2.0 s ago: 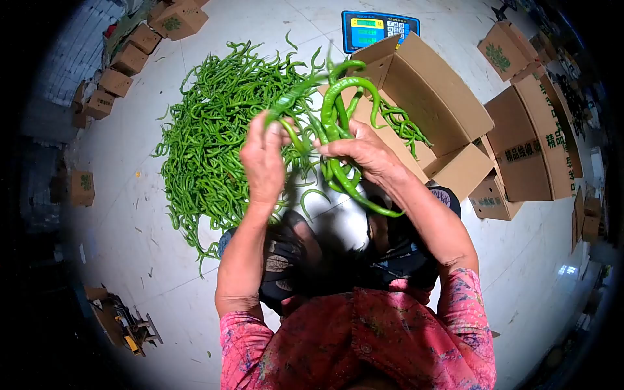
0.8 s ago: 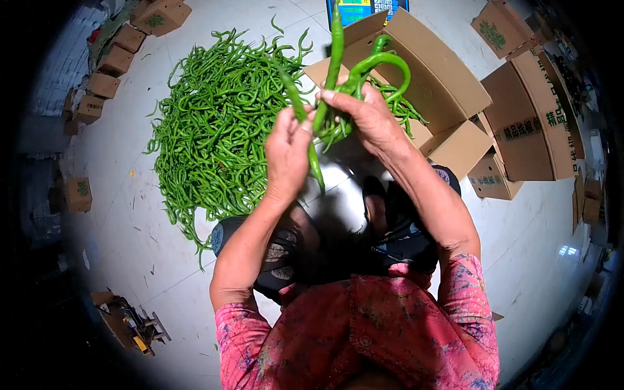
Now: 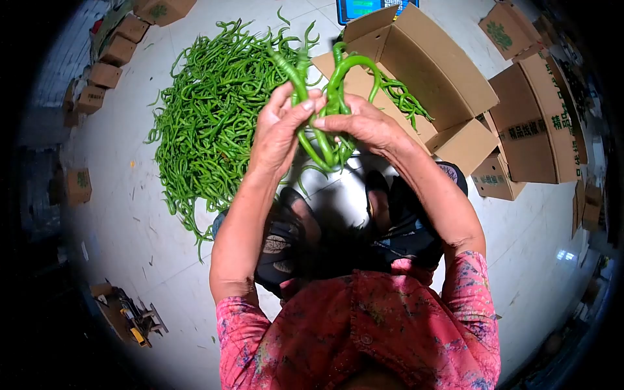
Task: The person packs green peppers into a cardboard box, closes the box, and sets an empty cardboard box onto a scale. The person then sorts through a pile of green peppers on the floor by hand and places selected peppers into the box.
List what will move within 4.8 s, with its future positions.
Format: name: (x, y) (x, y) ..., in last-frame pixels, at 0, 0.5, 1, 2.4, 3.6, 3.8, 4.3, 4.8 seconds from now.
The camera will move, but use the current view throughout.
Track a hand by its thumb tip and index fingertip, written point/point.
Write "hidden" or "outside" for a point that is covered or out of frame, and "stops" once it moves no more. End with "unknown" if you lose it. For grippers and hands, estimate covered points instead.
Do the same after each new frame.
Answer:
bunch of green peppers: (337, 109) (357, 99) (369, 94) (397, 83) (378, 86) (383, 84) (354, 41) (460, 102)
long green pepper: (300, 107) (277, 110) (300, 116) hidden hidden hidden hidden hidden
left hand: (311, 101)/(303, 85) (282, 93)/(287, 81) (321, 107)/(313, 98) (352, 55)/(355, 49) (396, 110)/(382, 79) (390, 106)/(379, 80) (355, 39)/(354, 33) (453, 95)/(453, 75)
right hand: (317, 121)/(307, 104) (340, 94)/(328, 86) (356, 79)/(344, 72) (379, 86)/(366, 82) (420, 58)/(401, 58) (426, 53)/(408, 57) (351, 204)/(341, 191) (350, 187)/(346, 180)

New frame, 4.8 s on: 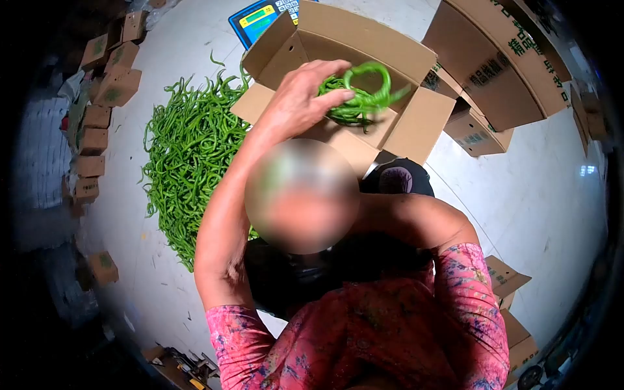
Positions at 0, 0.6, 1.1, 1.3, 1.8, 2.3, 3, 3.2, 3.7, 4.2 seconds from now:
left hand: (348, 91)/(344, 65) (247, 237)/(248, 231) (277, 276)/(277, 271) (269, 261)/(269, 257) (237, 218)/(238, 212) (222, 192)/(221, 188) (214, 177)/(205, 166) (202, 192)/(187, 183) (173, 200)/(167, 216) (174, 189)/(157, 202)
right hand: (286, 227)/(281, 223) (292, 218)/(276, 208) (274, 214)/(266, 203) (274, 210)/(265, 199) (275, 209)/(261, 200) (276, 205)/(253, 193) (274, 205)/(257, 190) (276, 203)/(255, 188) (274, 205)/(263, 193) (269, 203)/(260, 190)

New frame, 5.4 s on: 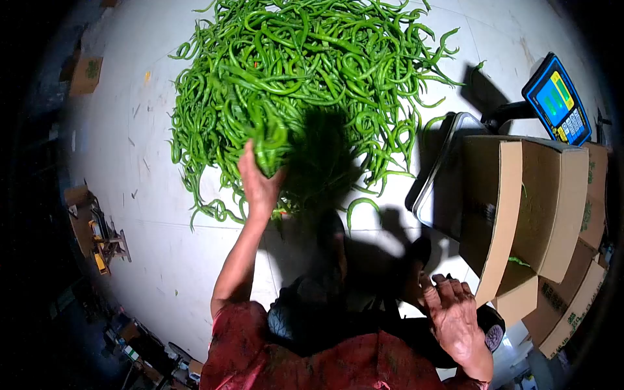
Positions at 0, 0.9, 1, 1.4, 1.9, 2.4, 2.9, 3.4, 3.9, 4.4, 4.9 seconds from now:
large bunch of green peppers: (267, 141) (292, 159) (299, 158) (261, 172) (274, 227) outside outside outside (446, 385) (442, 377) outside
long wavy green pepper: hidden hidden hidden hidden hidden hidden hidden (563, 324) (534, 340) (553, 348) (579, 275)
thick bent green pepper: hidden hidden hidden hidden hidden hidden (531, 358) (454, 376) (447, 385) (442, 381) (458, 370)
left hand: (281, 168)/(249, 140) (292, 176)/(272, 149) (293, 172)/(275, 146) (229, 164)/(199, 151) (224, 258)/(172, 179) outside outside outside outside/(464, 356) outside/(464, 349) outside/(437, 365)
right hand: (437, 307)/(429, 275) (424, 373)/(416, 356) outside unknown

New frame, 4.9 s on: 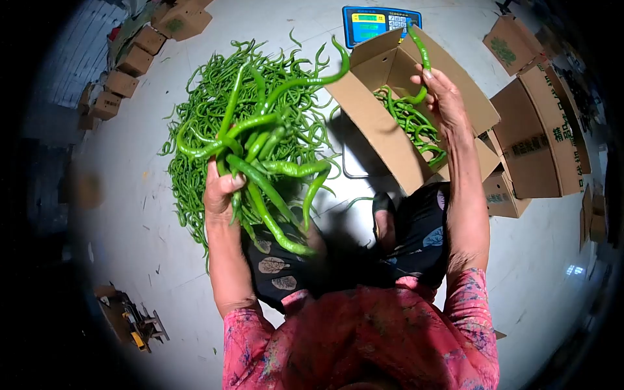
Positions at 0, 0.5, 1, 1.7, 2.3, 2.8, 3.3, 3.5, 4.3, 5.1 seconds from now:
large bunch of green peppers: (244, 151) (231, 143) (230, 147) (229, 153) (212, 147) (203, 144) (227, 135) (224, 136) (219, 131) (238, 137)
thick bent green pepper: (317, 168) (309, 150) (304, 139) (298, 154) (279, 143) (268, 142) (296, 146) (312, 136) (372, 105) hidden
left hand: (239, 176)/(235, 130) (226, 164)/(229, 137) (217, 158)/(224, 140) (217, 173)/(206, 135) (196, 169)/(206, 146) (195, 169)/(206, 145) (220, 154)/(236, 129) (219, 157)/(236, 130) (215, 148)/(219, 123) (253, 152)/(239, 120)
right hand: (424, 72)/(416, 67) (329, 145)/(323, 139) (344, 204)/(343, 203) (352, 203)/(354, 200) (314, 203)/(309, 195) (417, 115)/(414, 102) (306, 153)/(299, 138) (314, 145)/(311, 132) (367, 96)/(362, 92) (322, 139)/(318, 127)

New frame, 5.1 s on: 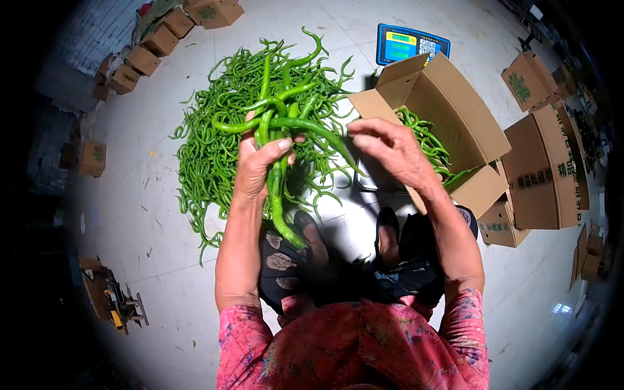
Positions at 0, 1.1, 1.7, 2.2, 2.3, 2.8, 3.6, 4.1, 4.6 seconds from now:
large bunch of green peppers: (275, 125) (323, 151) (325, 153) (321, 155) (326, 156) (295, 139) (319, 172) (307, 154) (271, 140)
twisted green pepper: hidden hidden (343, 113) (353, 81) (390, 66) (465, 85) hidden hidden hidden
straight dark green pepper: hidden hidden hidden hidden hidden (324, 107) (359, 136) (423, 81) hidden
curled green pepper: hidden hidden hidden hidden hidden (291, 201) (298, 220) (296, 213) (286, 187)
left hand: (290, 142)/(276, 110) (337, 173)/(327, 121) (327, 171)/(338, 133) (304, 175)/(338, 128) (323, 182)/(339, 128) (294, 157)/(296, 109) (311, 197)/(331, 139) (305, 182)/(315, 126) (266, 132)/(269, 126)
right hand: (358, 142)/(353, 130) (354, 140)/(348, 124) (353, 119)/(351, 105) (369, 97)/(368, 95) (380, 90)/(372, 90) (456, 90)/(444, 82) (375, 131)/(366, 106) (439, 105)/(440, 95) (370, 153)/(368, 139)

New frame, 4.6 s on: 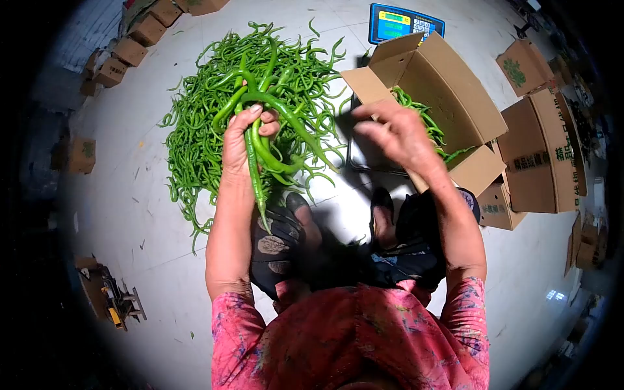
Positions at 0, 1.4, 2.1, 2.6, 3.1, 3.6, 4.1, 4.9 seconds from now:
large bunch of green peppers: (259, 115) (258, 110) (322, 119) (347, 125) (358, 134) (368, 122) (354, 120) (382, 116)
curled green pepper: (276, 164) (424, 90) hidden hidden hidden hidden hidden hidden
arched dark green pepper: hidden hidden hidden hidden (314, 101) (219, 102) (294, 108) (255, 128)
left hand: (254, 107)/(258, 101) (259, 122)/(256, 82) (330, 142)/(320, 86) (335, 167)/(333, 95) (302, 121)/(304, 93) (226, 100)/(235, 93) (312, 116)/(311, 109) (242, 101)/(250, 88)
right hand: (365, 127)/(362, 113) (422, 89)/(414, 83) (332, 118)/(312, 108) (340, 136)/(327, 107) (367, 156)/(328, 119) (376, 132)/(346, 93) (357, 137)/(338, 104) (388, 115)/(362, 85)

